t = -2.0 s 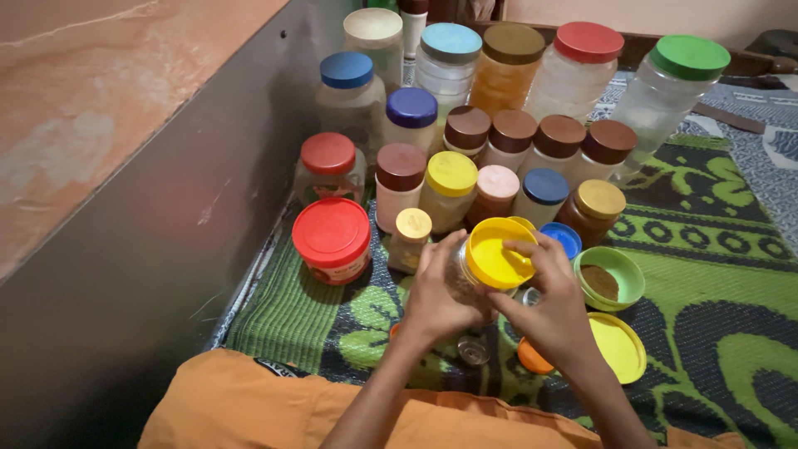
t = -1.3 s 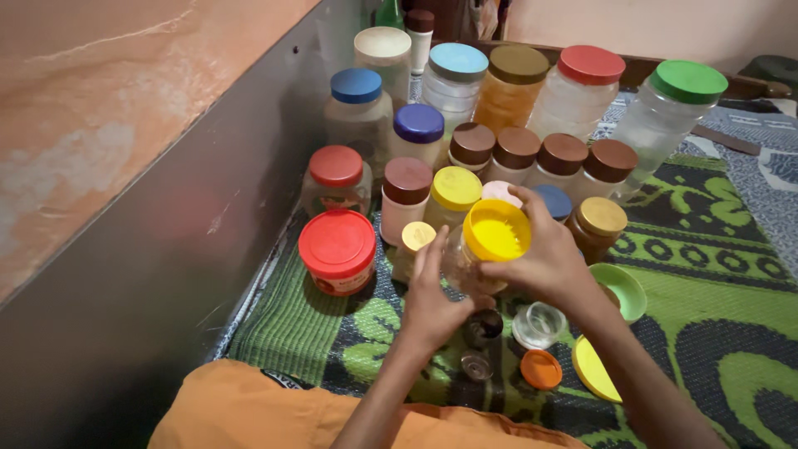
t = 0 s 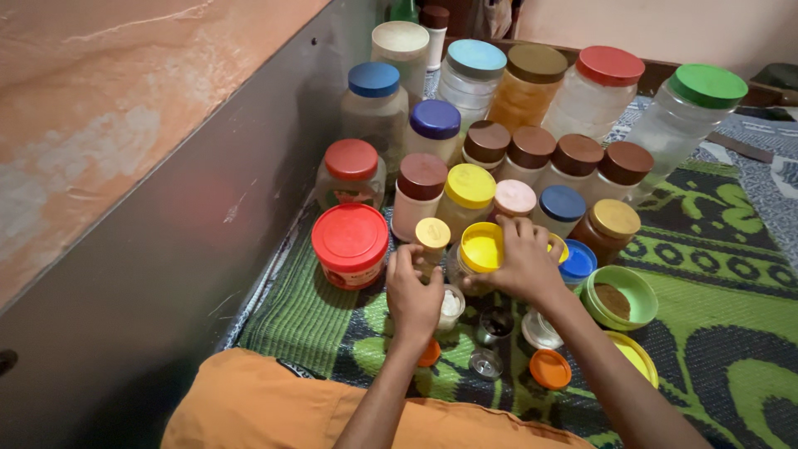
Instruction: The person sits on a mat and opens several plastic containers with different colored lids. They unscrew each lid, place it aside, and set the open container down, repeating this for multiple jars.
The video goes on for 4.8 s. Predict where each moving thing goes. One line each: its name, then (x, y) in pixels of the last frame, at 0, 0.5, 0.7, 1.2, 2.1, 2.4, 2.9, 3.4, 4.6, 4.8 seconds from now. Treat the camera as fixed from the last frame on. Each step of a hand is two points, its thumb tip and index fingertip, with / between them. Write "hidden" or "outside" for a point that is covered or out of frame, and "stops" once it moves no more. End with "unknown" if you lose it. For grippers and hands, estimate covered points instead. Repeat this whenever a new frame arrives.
small clear spice jar: (426, 259) (427, 262) (427, 259) (427, 257) (439, 248) (439, 249) (418, 250) (440, 262) (459, 327) (457, 333)
small gold lid: (433, 233) (433, 234) (432, 232) (431, 230) (446, 225) (447, 224) (432, 230) (461, 236) (483, 317) (487, 329)
left hand: (439, 270)/(421, 251) (444, 273)/(415, 251) (445, 273)/(418, 251) (443, 276)/(416, 250) (448, 263)/(421, 234) (446, 265)/(424, 230) (443, 274)/(423, 224) (467, 285)/(449, 233) (449, 359)/(481, 312) (448, 359)/(479, 309)
right hand: (467, 284)/(501, 219) (479, 285)/(496, 209) (477, 282)/(488, 219) (470, 270)/(489, 216) (473, 252)/(502, 190) (428, 247)/(438, 205) (436, 257)/(416, 213) (458, 259)/(454, 225) (468, 344)/(473, 292) (500, 362)/(456, 328)

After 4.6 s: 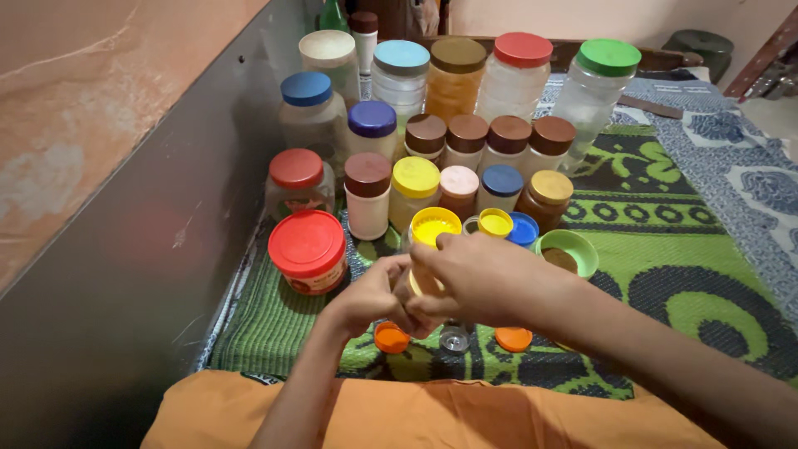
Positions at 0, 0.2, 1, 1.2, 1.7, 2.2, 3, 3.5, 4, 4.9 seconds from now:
small clear spice jar: (415, 299) (414, 305) (423, 307) (417, 280) (394, 237) (394, 245) (381, 241) (374, 241) (373, 244) (376, 247)
small gold lid: (426, 282) (428, 290) (444, 281) (453, 229) (415, 208) (406, 225) (393, 207) (382, 214) (378, 224) (378, 223)
white tub with red label: (314, 277) (314, 277) (314, 277) (314, 277) (314, 277) (314, 277) (326, 267) (311, 258) (304, 272) (304, 272)
large red tub lid: (307, 242) (307, 242) (307, 242) (307, 242) (307, 242) (307, 242) (318, 228) (314, 226) (308, 236) (308, 236)
left hand: (412, 332)/(436, 284) (411, 332)/(434, 282) (407, 331)/(438, 287) (403, 308)/(431, 258) (406, 263)/(393, 221) (403, 269)/(394, 227) (335, 231)/(307, 192) (342, 240)/(298, 209) (400, 285)/(390, 272) (413, 302)/(394, 280)
right hand: (420, 310)/(421, 264) (451, 321)/(406, 297) (455, 305)/(398, 265) (458, 259)/(437, 217) (411, 233)/(430, 205) (403, 257)/(395, 206) (382, 230)/(389, 182) (372, 233)/(380, 200) (374, 244)/(377, 204) (438, 236)/(446, 194)

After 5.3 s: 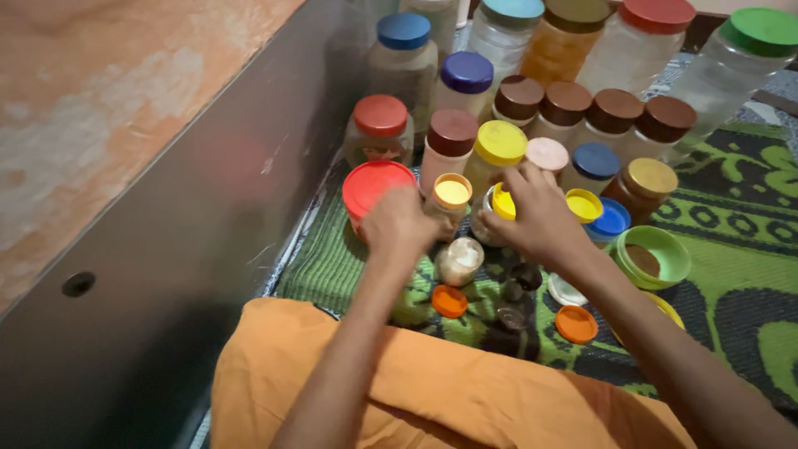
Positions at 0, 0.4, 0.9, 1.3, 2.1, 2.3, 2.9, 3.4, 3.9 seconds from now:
yellow ribbed jar lid: (510, 202) (527, 199) stops
white tub with red label: (367, 226) (384, 225) (359, 218) (412, 235) (433, 237) (434, 240) (434, 211) (372, 212) (384, 218)
large red tub lid: (378, 190) (384, 187) (355, 176) (418, 178) (443, 191) (444, 187) (542, 155) (512, 184) (467, 198)
left hand: (444, 225)/(411, 203) (405, 228)/(357, 173) (384, 207)/(328, 166) (437, 221)/(382, 145) (470, 248)/(394, 150) (469, 247)/(392, 150) (460, 245)/(397, 151) (407, 225)/(345, 189) (381, 228)/(373, 215)
right hand: (485, 217)/(497, 183) (454, 205)/(460, 184) (433, 206)/(439, 188) (417, 217)/(443, 153) (434, 229)/(462, 140) (447, 237)/(456, 115) (545, 176)/(567, 102) (527, 198)/(500, 176) (474, 236)/(485, 162)

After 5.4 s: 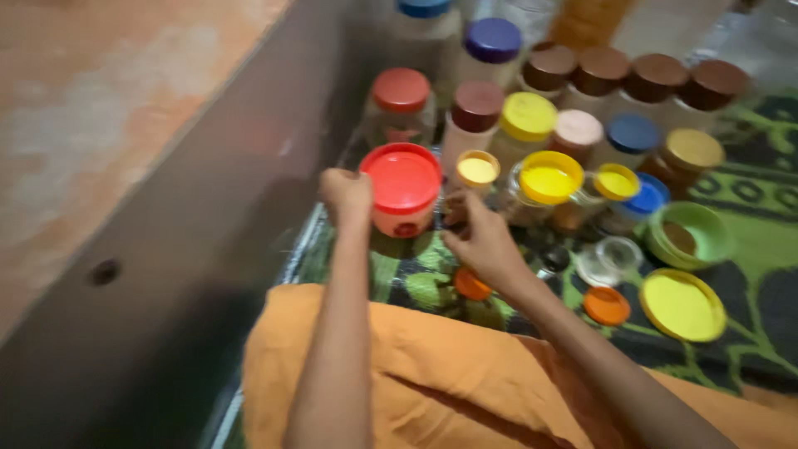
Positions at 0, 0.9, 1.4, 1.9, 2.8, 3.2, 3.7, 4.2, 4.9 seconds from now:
amber spice jar: (675, 172) (675, 172) (675, 172) (675, 168) (795, 135) (728, 276) (601, 289) (590, 274) (602, 268)
wide gold lid: (694, 148) (694, 148) (694, 148) (696, 146) outside (789, 241) (628, 270) (640, 266) (665, 258)
left hand: (360, 179)/(359, 184) (513, 197)/(498, 170) (638, 190)/(645, 141) (640, 194)/(640, 153) (694, 191)/(695, 136) (683, 328)/(636, 209) (602, 318)/(555, 234) (594, 316)/(564, 233) (603, 308)/(573, 221)
right hand: (442, 236)/(451, 201) (703, 243)/(713, 232) (694, 193)/(715, 166) (668, 174)/(706, 165) (771, 141)/outside (699, 284)/(766, 222) (580, 311)/(613, 224) (575, 302)/(594, 224) (602, 303)/(629, 210)

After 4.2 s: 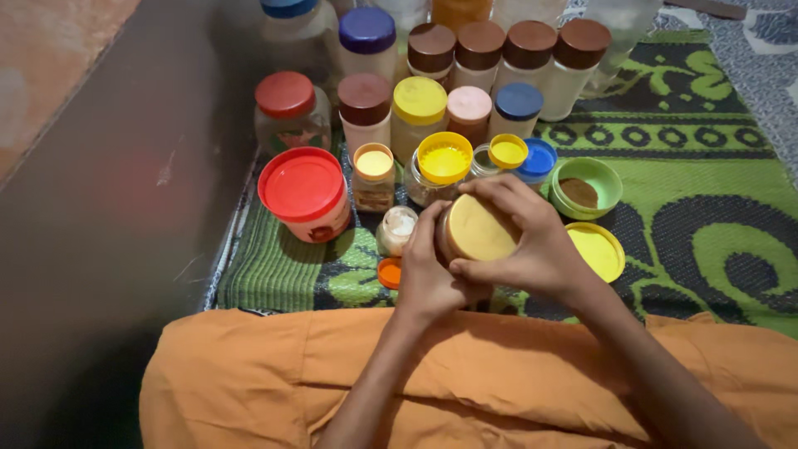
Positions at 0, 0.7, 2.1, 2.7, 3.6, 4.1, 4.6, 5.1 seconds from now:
amber spice jar: (459, 242) (464, 235) (468, 210) (484, 203) (487, 189) (481, 182) (514, 138) (614, 64)
wide gold lid: (484, 227) (496, 216) (497, 191) (576, 153) (543, 169) (557, 159) (588, 166) (732, 108)
left hand: (491, 277)/(452, 205) (496, 268)/(455, 191) (500, 246)/(459, 168) (506, 243)/(461, 163) (505, 234)/(471, 149) (505, 231)/(464, 151) (542, 192)/(489, 112) (632, 112)/(590, 46)
right hand: (462, 270)/(467, 191) (484, 265)/(492, 172) (484, 241)/(490, 156) (556, 210)/(584, 99) (535, 223)/(532, 136) (560, 188)/(559, 122) (591, 183)/(592, 132) (730, 110)/(751, 99)

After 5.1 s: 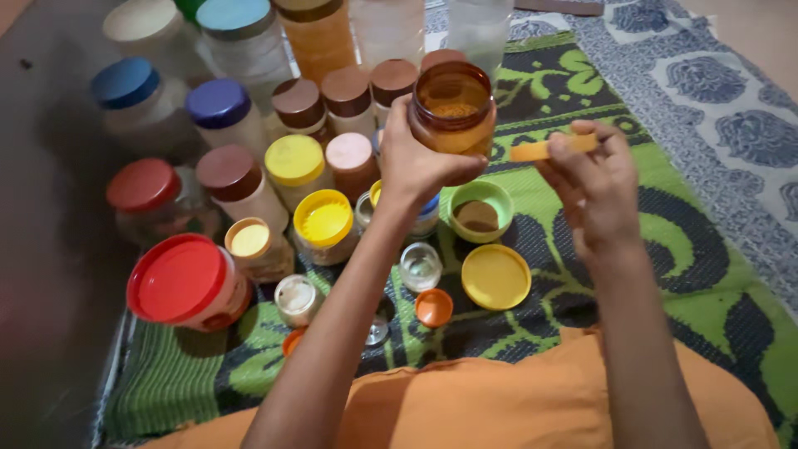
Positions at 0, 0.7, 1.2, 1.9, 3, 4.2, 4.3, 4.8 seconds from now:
amber spice jar: (453, 114) (482, 117) (478, 128) (444, 152) (444, 152) (444, 152) (444, 152) hidden
wide gold lid: (554, 148) (550, 140) (530, 130) (511, 128) (457, 125) stops
small jar with navy lid: (397, 150) (397, 150) (397, 150) (397, 150) (397, 150) (394, 122) (397, 118) (371, 230)
left hand: (479, 158)/(427, 99) (502, 141)/(456, 97) (493, 162)/(456, 120) (423, 186)/(427, 170) (347, 228)/(350, 218) (328, 208)/(325, 199) (333, 207)/(316, 185) (401, 274)/(347, 206)
right hand: (559, 145)/(578, 128) (549, 142)/(559, 149) (531, 145)/(542, 167) (505, 148)/(527, 157) (461, 144)/(495, 105) (386, 135)/(411, 104) (391, 134)/(421, 91) (345, 251)/(356, 185)

